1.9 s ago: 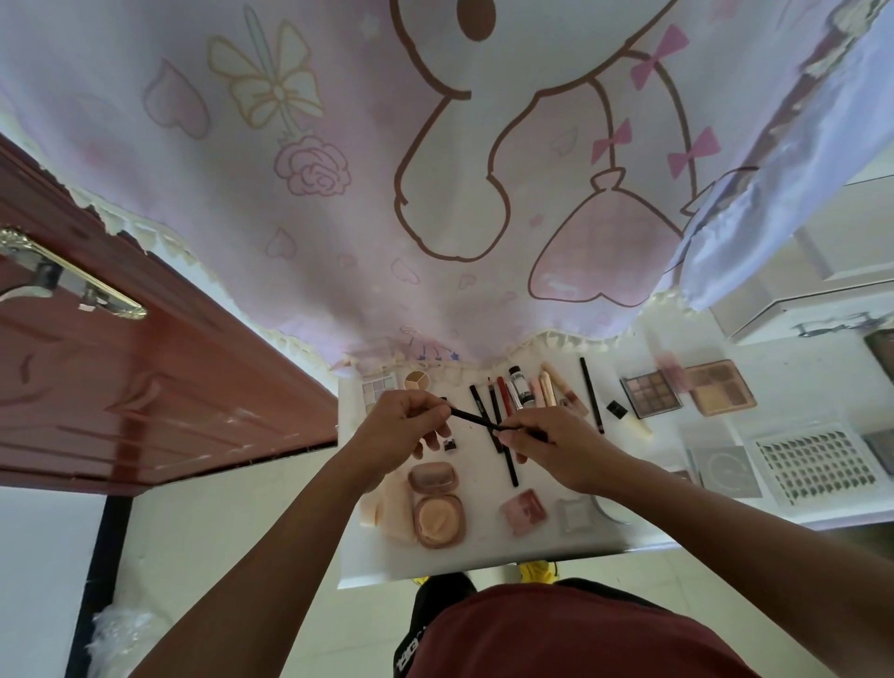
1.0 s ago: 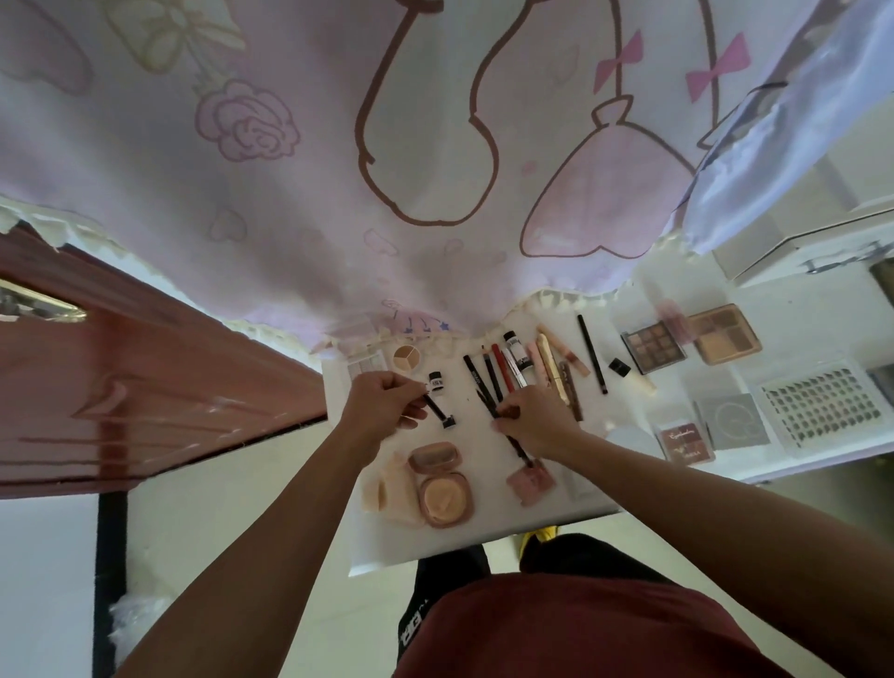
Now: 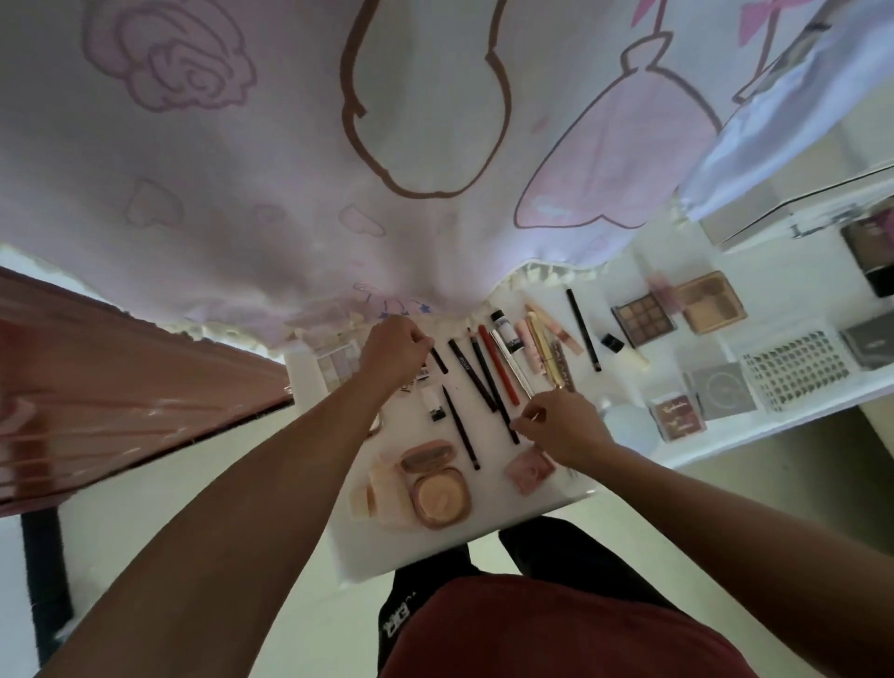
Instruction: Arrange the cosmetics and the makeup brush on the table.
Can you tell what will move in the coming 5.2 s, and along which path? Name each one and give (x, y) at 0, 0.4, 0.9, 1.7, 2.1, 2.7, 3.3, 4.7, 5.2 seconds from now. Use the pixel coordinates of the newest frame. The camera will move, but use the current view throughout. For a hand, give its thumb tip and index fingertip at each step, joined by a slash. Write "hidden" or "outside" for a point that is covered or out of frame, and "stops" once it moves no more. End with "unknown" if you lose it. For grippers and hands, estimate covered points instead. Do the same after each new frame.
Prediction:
black eyeliner pen: (472, 375) (472, 375) (466, 366) (475, 400) (476, 414) (473, 424) (474, 385) (468, 408) (468, 408)
short black eyeliner cap: hidden hidden hidden hidden hidden hidden (564, 374) (446, 330) (423, 340)
left hand: (430, 338)/(425, 351) (430, 338)/(408, 346) (389, 353)/(385, 373) (448, 393)/(451, 413) (458, 404)/(455, 439) (455, 449)/(456, 445) (478, 455)/(475, 447) (349, 446)/(339, 434) (324, 450)/(318, 438)
right hand: (511, 419)/(523, 423) (491, 401)/(502, 403) (478, 380)/(493, 387) (512, 413)/(508, 442) (512, 430)/(509, 449) (522, 427)/(517, 441) (540, 347)/(548, 364) (441, 339)/(457, 345) (433, 348)/(447, 342)

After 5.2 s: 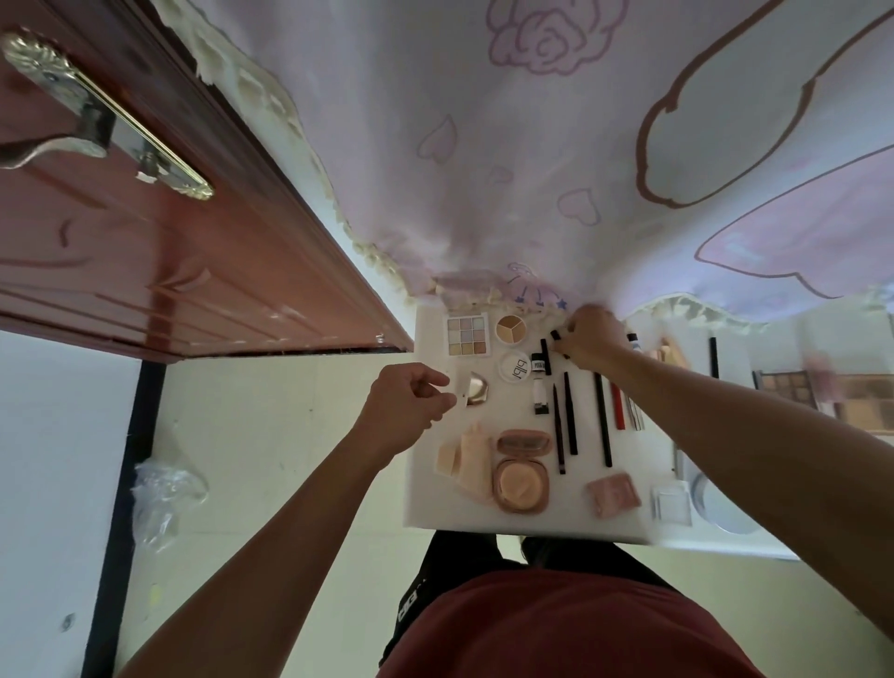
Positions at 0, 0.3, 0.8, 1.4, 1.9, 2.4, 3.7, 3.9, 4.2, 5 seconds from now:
short black eyeliner cap: (556, 334) (564, 356) stops
long black eyebrow pencil: (602, 412) (602, 412) (611, 406) (619, 420) (650, 419) (639, 421) (586, 425) stops
pink square blush compact: (612, 495) (612, 495) (612, 495) (612, 495) (612, 495) (612, 495) (612, 495) (612, 495) (613, 498) (643, 431)
left hand: (451, 399)/(446, 386) (473, 397)/(467, 384) (495, 416)/(490, 403) (558, 358)/(558, 371) (569, 354)/(573, 367) (538, 379)/(537, 382) (568, 329)/(577, 333) (569, 326)/(576, 327) (563, 332)/(573, 330) (612, 418)/(608, 416)
right hand: (556, 346)/(575, 345) (597, 390)/(614, 384) (610, 409)/(627, 419) (643, 445)/(636, 460) (682, 435)/(669, 460) (631, 417)/(638, 422) (669, 488)/(671, 493) (650, 489)/(653, 488) (642, 505)/(620, 464) (661, 474)/(670, 421)

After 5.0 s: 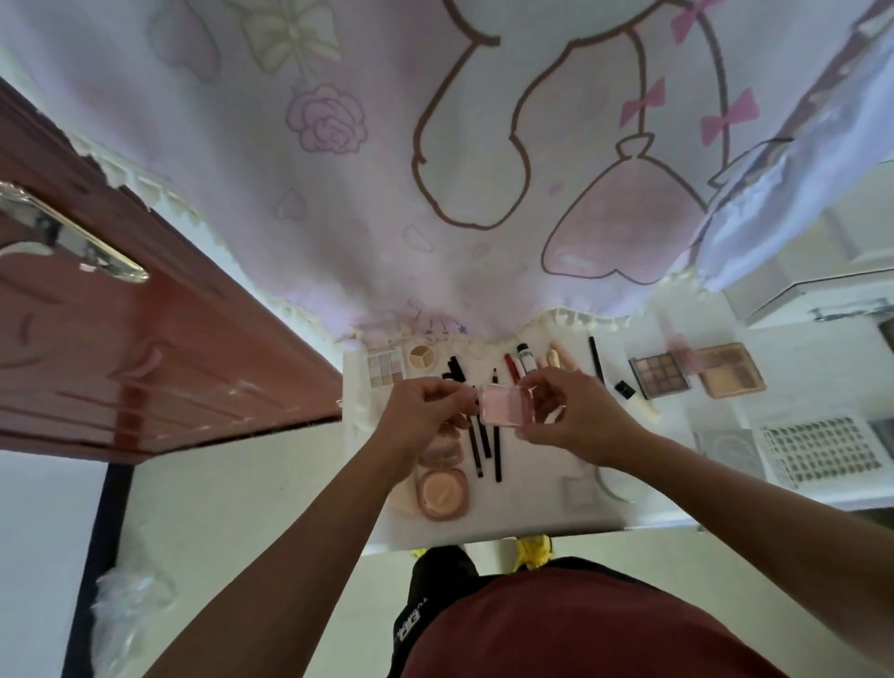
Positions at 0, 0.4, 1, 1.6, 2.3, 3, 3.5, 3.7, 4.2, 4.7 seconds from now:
pink square blush compact: (503, 405) (500, 396) (507, 367) (510, 367) (500, 355) (499, 352) (499, 355) (500, 356) (521, 374) (519, 431)
left hand: (470, 396)/(470, 397) (478, 388)/(478, 376) (483, 369)/(488, 348) (481, 356)/(488, 351) (487, 371)/(488, 347) (495, 370)/(490, 336) (502, 363)/(492, 334) (505, 370)/(493, 337) (508, 398)/(505, 360) (504, 454)/(503, 442)
right hand: (517, 436)/(518, 391) (521, 389)/(515, 388) (535, 362)/(522, 369) (531, 358)/(526, 365) (519, 366)/(513, 356) (518, 373)/(520, 350) (515, 374)/(517, 353) (517, 377)/(516, 353) (550, 336)/(542, 341) (547, 377)/(543, 384)

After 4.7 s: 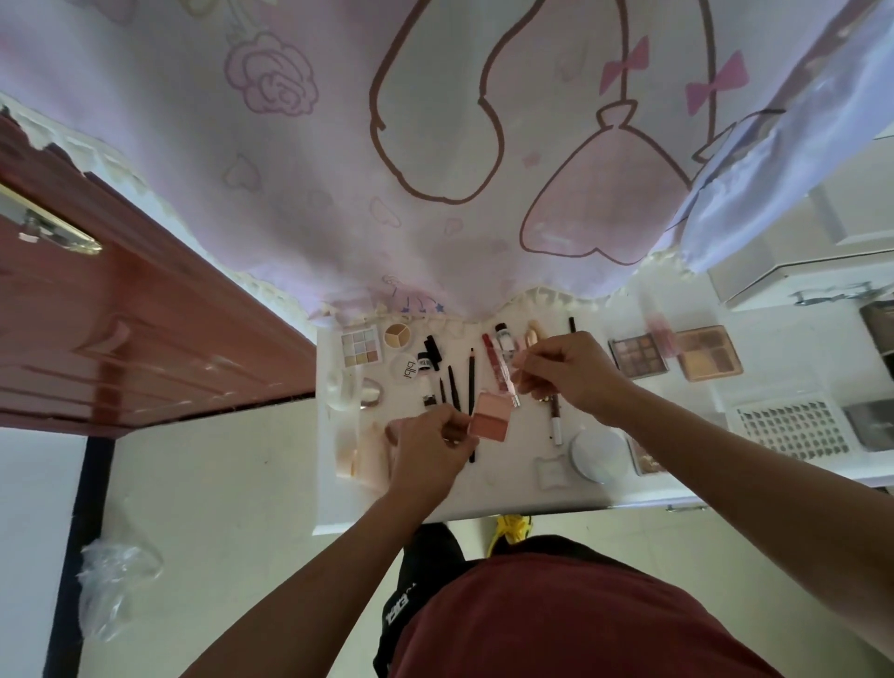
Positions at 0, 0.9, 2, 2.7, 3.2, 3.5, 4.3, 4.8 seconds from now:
pink square blush compact: (490, 415) (492, 476) stops
red eyeliner pen: (494, 363) (494, 363) (446, 373) (453, 381) (462, 381) (498, 379) (496, 393) (479, 392)
red eyeliner cap: hidden hidden (410, 359) (430, 382) (441, 381) (443, 375) (396, 388) (372, 390)
left hand: (474, 438)/(473, 427) (438, 466)/(440, 450) (400, 348)/(410, 353) (427, 383)/(428, 380) (440, 380)/(442, 378) (428, 379)/(430, 369) (384, 396)/(385, 387) (363, 400)/(362, 390)
right hand: (518, 361)/(514, 368) (499, 421)/(500, 416) (475, 388)/(474, 396) (450, 380)/(455, 389) (465, 383)/(458, 380) (484, 383)/(490, 390) (483, 380)/(501, 374) (462, 376)/(483, 377)

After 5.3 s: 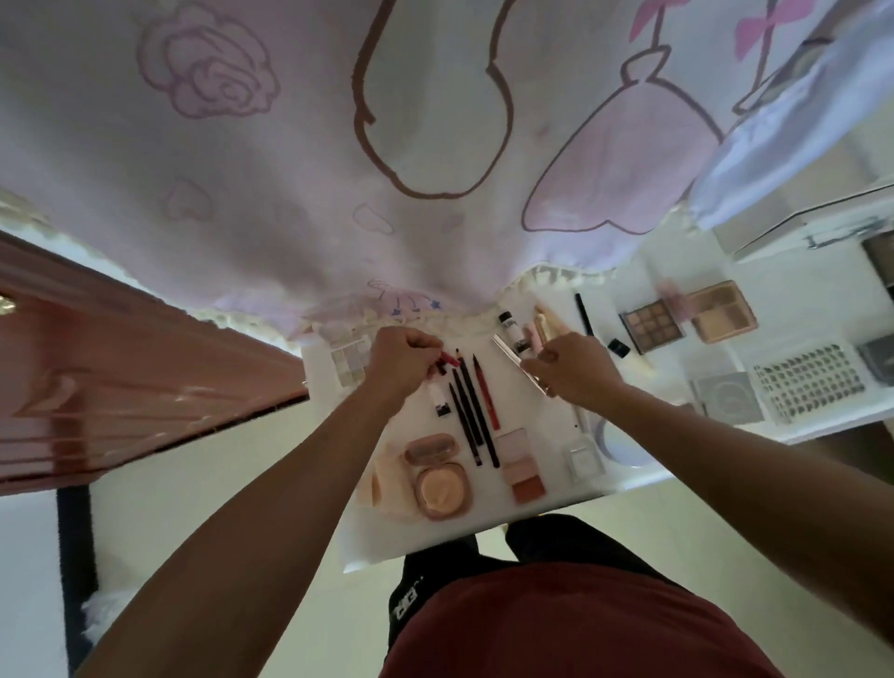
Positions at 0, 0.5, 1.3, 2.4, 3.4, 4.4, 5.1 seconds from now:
red eyeliner cap: (448, 358) (467, 341) (486, 337) stops
silver mascara wand: (520, 363) (524, 365) (517, 357) (502, 420) (536, 400) (529, 407) (530, 411)
left hand: (430, 356)/(435, 351) (463, 327)/(470, 336) (409, 372)/(409, 365) (477, 411)/(478, 413) (496, 385)/(500, 412) (489, 392)/(498, 403) (491, 394)/(500, 405)
right hand: (522, 360)/(541, 380) (575, 414)/(584, 422) (525, 369)/(532, 353) (509, 427)/(510, 426) (525, 409)/(536, 414) (537, 400)/(540, 429) (536, 405)/(537, 430)

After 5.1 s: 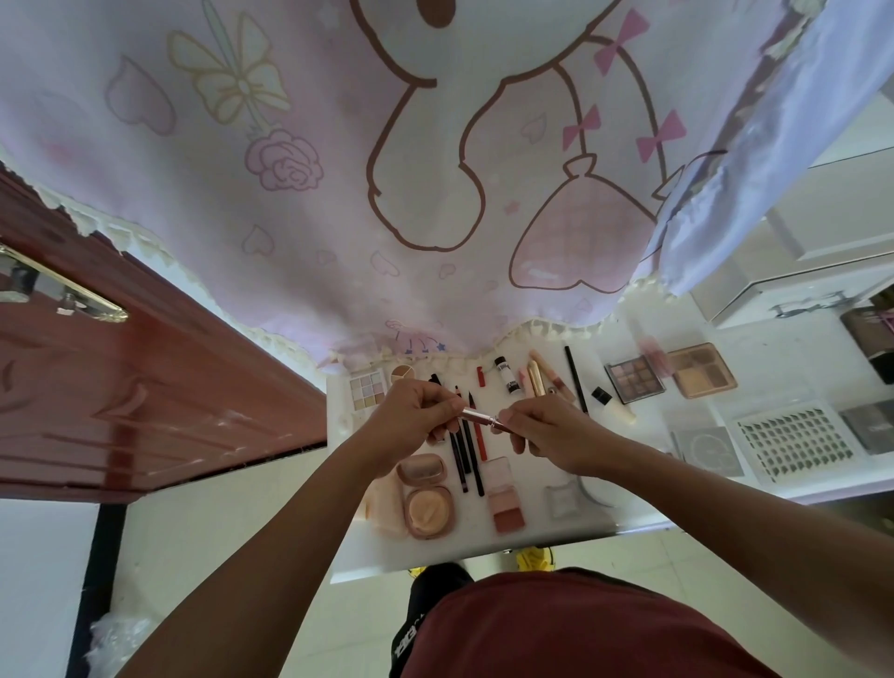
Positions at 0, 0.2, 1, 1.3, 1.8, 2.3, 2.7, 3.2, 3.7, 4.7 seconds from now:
silver mascara wand: (492, 421) (500, 422) (508, 427) (515, 423) (514, 440) (497, 440) stops
silver mascara tube: hidden (473, 415) (465, 408) (482, 392) (499, 384) (488, 383) stops
small white bottle with black cap: (507, 375) (507, 375) (507, 375) (507, 375) (507, 375) (507, 375) (499, 369) (494, 379) (512, 399) (489, 455)
left hand: (459, 403)/(466, 413) (459, 404)/(465, 413) (450, 398)/(455, 402) (469, 378)/(473, 377) (494, 376)/(500, 370) (488, 367)/(487, 364) (451, 365)/(449, 362) (456, 363)/(454, 362) (480, 397)/(485, 400) (457, 455)/(462, 439)
right hand: (496, 415)/(498, 439) (495, 429)/(498, 431) (508, 432)/(514, 432) (508, 417)/(516, 417) (510, 419)/(519, 425) (487, 415)/(504, 422) (502, 375)/(515, 376) (495, 389)/(510, 385) (505, 412)/(516, 396) (499, 448)/(491, 472)

